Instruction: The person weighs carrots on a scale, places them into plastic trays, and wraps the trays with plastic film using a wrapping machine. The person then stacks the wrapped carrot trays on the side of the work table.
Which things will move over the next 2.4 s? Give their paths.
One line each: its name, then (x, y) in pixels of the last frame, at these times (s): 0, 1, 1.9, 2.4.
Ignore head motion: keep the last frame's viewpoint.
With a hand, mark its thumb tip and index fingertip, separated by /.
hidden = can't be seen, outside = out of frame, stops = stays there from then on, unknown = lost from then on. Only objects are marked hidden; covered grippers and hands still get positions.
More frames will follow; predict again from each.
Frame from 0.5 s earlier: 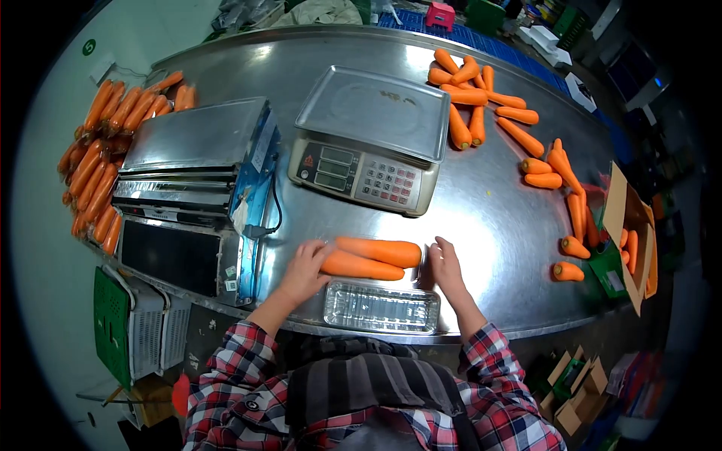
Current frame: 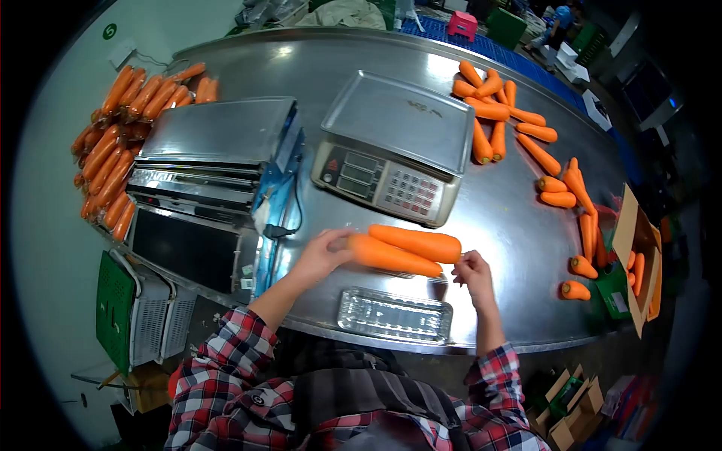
clear tray with two carrots: (404, 251) (176, 141) stops
clear plastic wrapping film: hidden (163, 165) (114, 132) (176, 148)
left hand: (348, 254)/(348, 231) (136, 161)/(135, 160) (97, 122)/(94, 133) (159, 128)/(160, 127)
right hand: (456, 263)/(458, 262) (212, 167)/(215, 169) (166, 95)/(161, 111) (213, 121)/(220, 125)

